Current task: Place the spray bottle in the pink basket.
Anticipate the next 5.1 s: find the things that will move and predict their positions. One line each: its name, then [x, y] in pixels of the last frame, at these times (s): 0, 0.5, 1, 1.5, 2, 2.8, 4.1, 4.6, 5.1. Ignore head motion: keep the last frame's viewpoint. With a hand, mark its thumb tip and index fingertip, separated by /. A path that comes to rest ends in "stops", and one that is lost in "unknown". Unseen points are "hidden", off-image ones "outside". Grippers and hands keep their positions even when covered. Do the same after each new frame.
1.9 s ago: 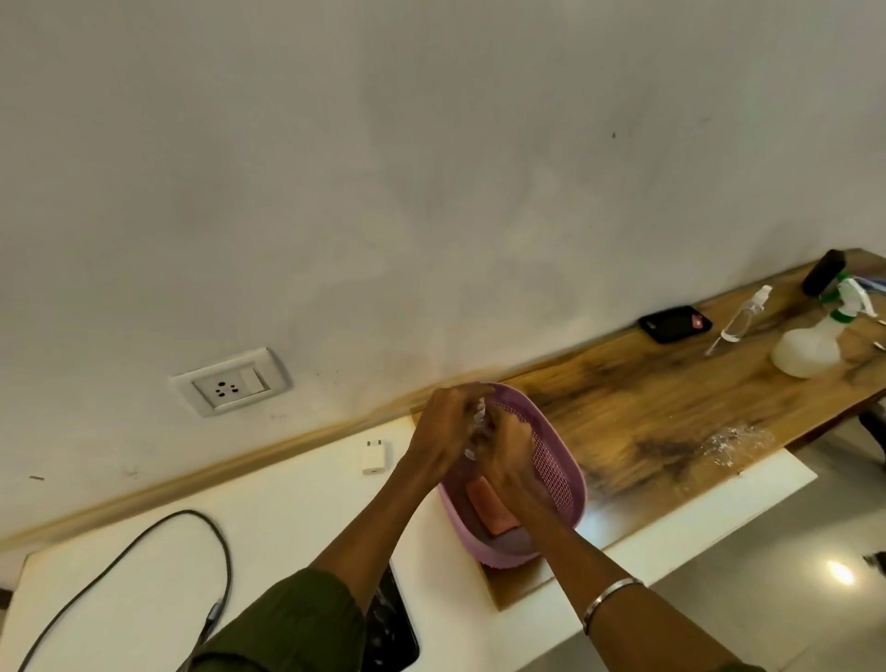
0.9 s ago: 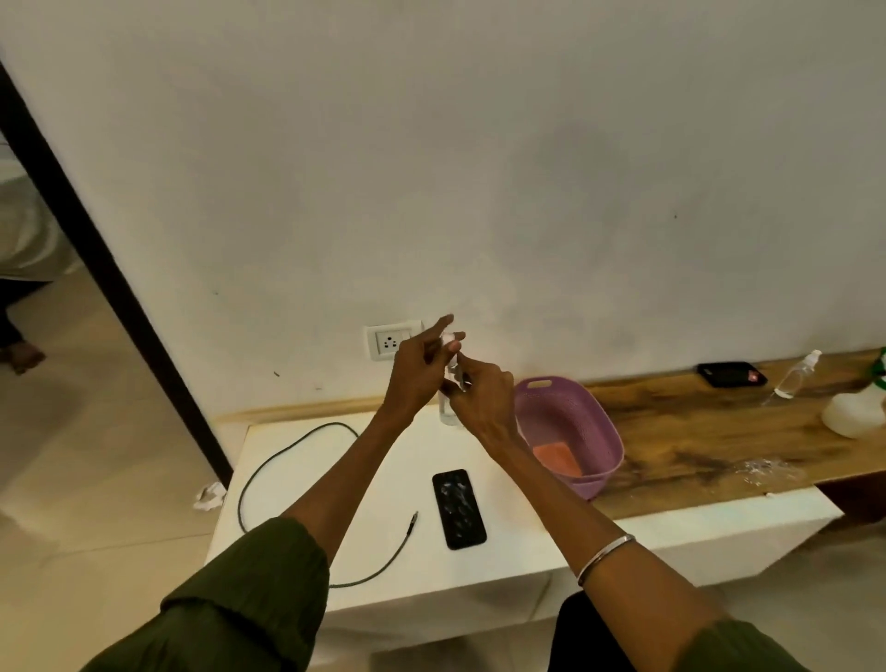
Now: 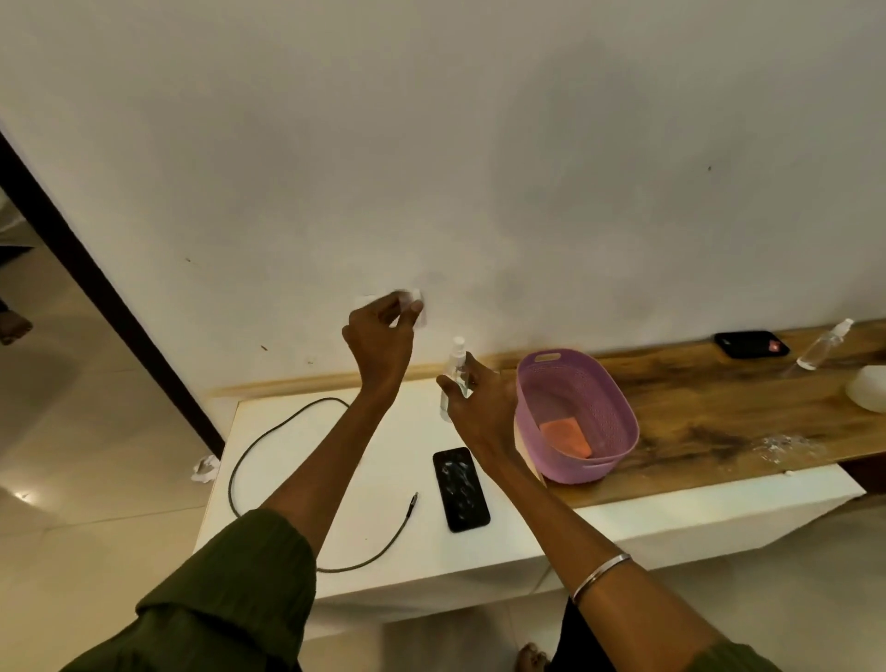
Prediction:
small clear spray bottle: [454, 381] [474, 424] [486, 445] [512, 454] [532, 469] [527, 481] [428, 439] [424, 454] [427, 455]
clear bottle cap: [413, 298] [401, 453] [403, 454] [406, 455] [406, 455] hidden [413, 413] stops
left hand: [423, 314]/[414, 312] [403, 464]/[403, 449] [466, 486]/[439, 435] [466, 528]/[445, 448] [466, 529]/[444, 449] [419, 454]/[416, 426] [411, 407]/[413, 398] [408, 404]/[420, 399] [414, 405]/[426, 401]
right hand: [439, 379]/[452, 362] [470, 419]/[477, 394] [482, 435]/[487, 404] [492, 454]/[504, 421] [514, 471]/[526, 439] [506, 480]/[525, 448] [413, 438]/[416, 416] [415, 427]/[408, 420] [417, 432]/[413, 424]

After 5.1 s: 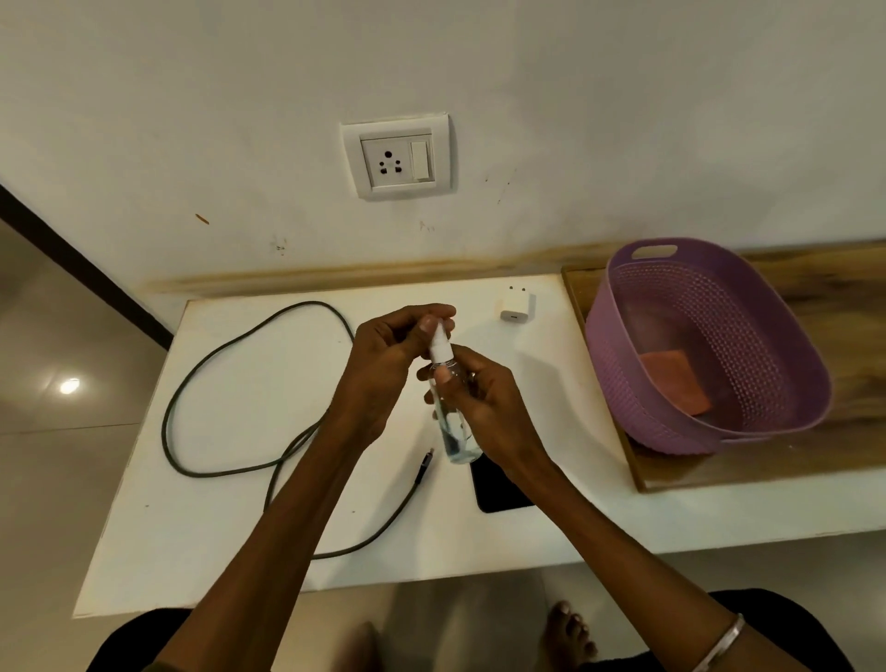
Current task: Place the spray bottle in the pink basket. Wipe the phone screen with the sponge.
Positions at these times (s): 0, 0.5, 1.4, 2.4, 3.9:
small clear spray bottle: [451, 402] [491, 353] [679, 272] [661, 298] [661, 306]
clear bottle cap: [438, 330] [493, 284] [722, 215] [691, 254] hidden
flat orange sponge: [674, 381] [674, 381] [674, 381] [674, 381] [720, 279]
left hand: [432, 319]/[452, 313] [449, 351]/[474, 343] [508, 439]/[474, 367] [509, 519]/[483, 377] [508, 522]/[476, 379]
right hand: [435, 365]/[428, 351] [482, 330]/[497, 304] [666, 260]/[696, 243] [647, 301]/[673, 276] [727, 278]/[718, 297]

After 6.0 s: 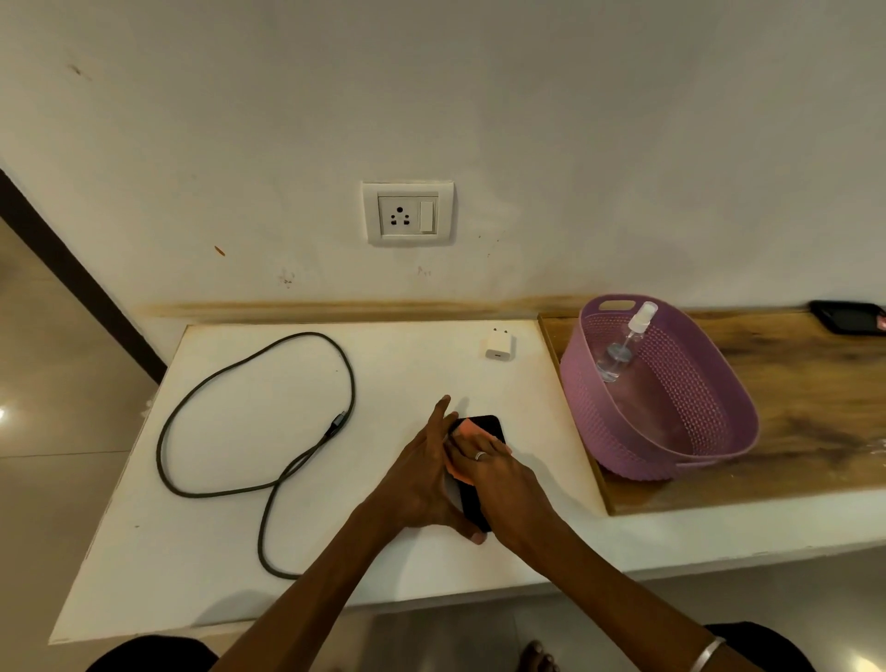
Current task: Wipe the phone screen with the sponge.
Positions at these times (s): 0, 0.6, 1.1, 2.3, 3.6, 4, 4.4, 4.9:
flat orange sponge: [465, 446] [474, 496] [478, 517] [518, 503] [476, 425] [470, 437] [495, 429] [474, 459]
right hand: [471, 470]/[444, 432] [476, 532]/[454, 486] [462, 563]/[469, 510] [523, 533]/[512, 486] [480, 442]/[467, 412] [455, 479]/[466, 434] [486, 457]/[498, 424] [463, 505]/[460, 445]

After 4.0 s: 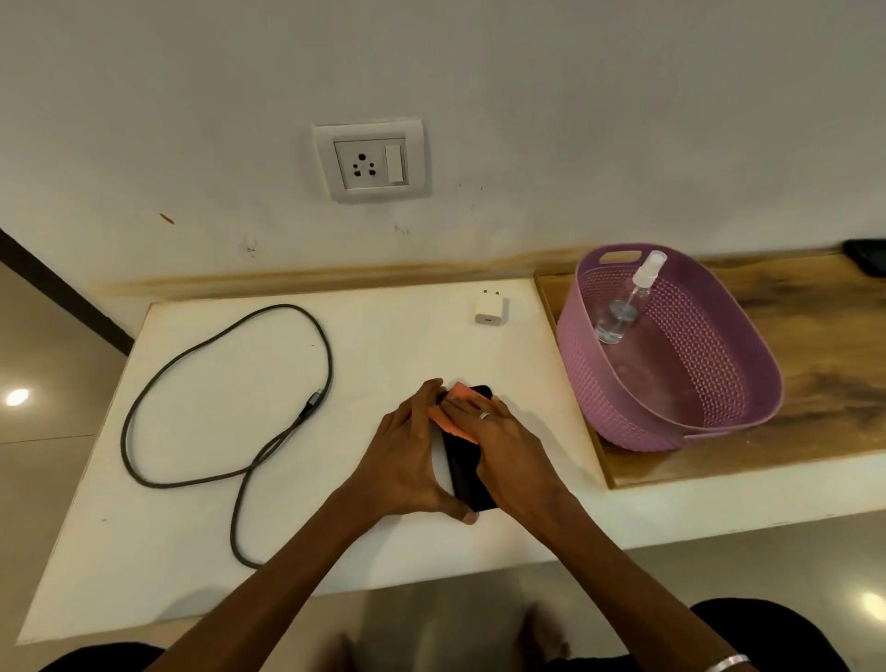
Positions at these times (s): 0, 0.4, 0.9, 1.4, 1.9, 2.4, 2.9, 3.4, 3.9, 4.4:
flat orange sponge: [455, 412] [483, 401] [460, 434] [498, 424] [475, 441] [475, 445] [472, 452] [471, 473] [496, 463] [469, 500]
right hand: [440, 457]/[451, 408] [474, 432]/[487, 395] [450, 484]/[445, 421] [461, 477]/[467, 408] [450, 480]/[448, 431] [476, 491]/[448, 435] [484, 491]/[470, 440] [473, 513]/[454, 460] [516, 508]/[502, 447] [486, 547]/[468, 488]

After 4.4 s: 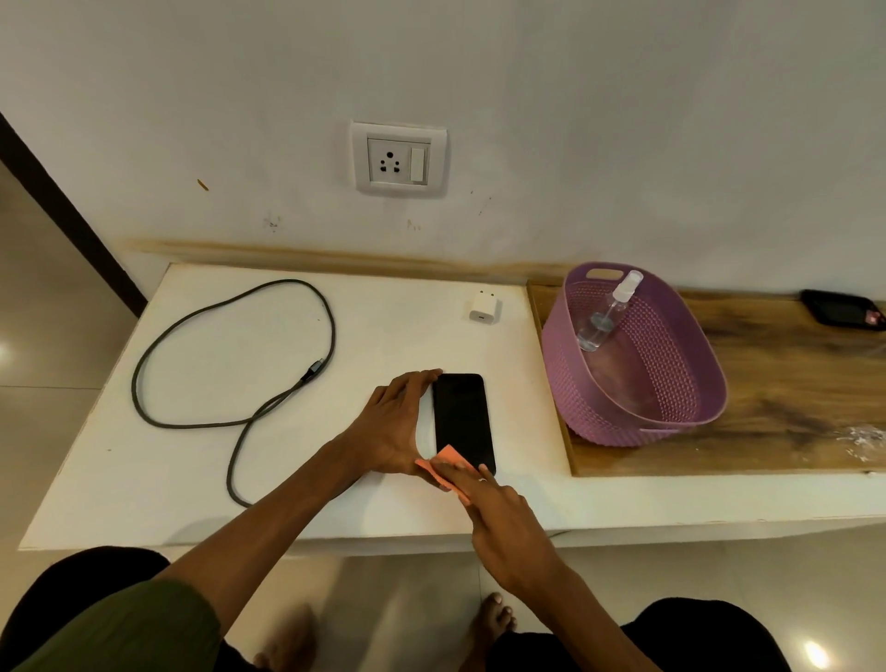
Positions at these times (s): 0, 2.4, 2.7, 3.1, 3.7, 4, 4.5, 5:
flat orange sponge: [447, 470] [441, 396] [460, 390] [444, 397] [463, 403] [444, 425] [471, 427] [449, 461]
right hand: [457, 512]/[447, 459] [440, 430]/[439, 378] [449, 411]/[476, 365] [435, 432]/[445, 383] [452, 430]/[467, 386] [449, 460]/[442, 405] [485, 461]/[474, 403] [453, 517]/[445, 436]

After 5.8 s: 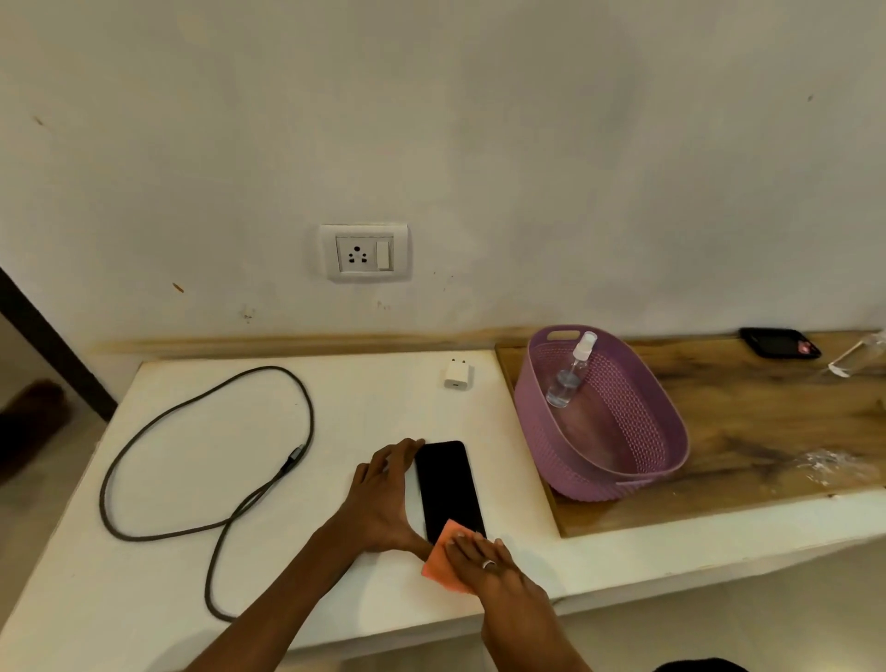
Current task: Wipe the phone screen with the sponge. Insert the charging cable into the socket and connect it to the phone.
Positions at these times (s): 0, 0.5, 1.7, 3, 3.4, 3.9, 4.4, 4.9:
flat orange sponge: [451, 556] [457, 501] [439, 525] [445, 437] [510, 421] [594, 399] [596, 421] [598, 445]
left hand: [443, 556]/[419, 435] [446, 559]/[420, 439] [447, 563]/[420, 428] [447, 555]/[414, 434] [456, 564]/[419, 424] [459, 528]/[415, 419] [457, 540]/[417, 424] [263, 473]/[273, 465]
right hand: outside/[475, 513] [463, 530]/[464, 472] [448, 553]/[430, 511] [440, 461]/[444, 425] [558, 373]/[541, 338] [596, 392]/[592, 387] [563, 429]/[562, 429] [559, 345]/[526, 333]

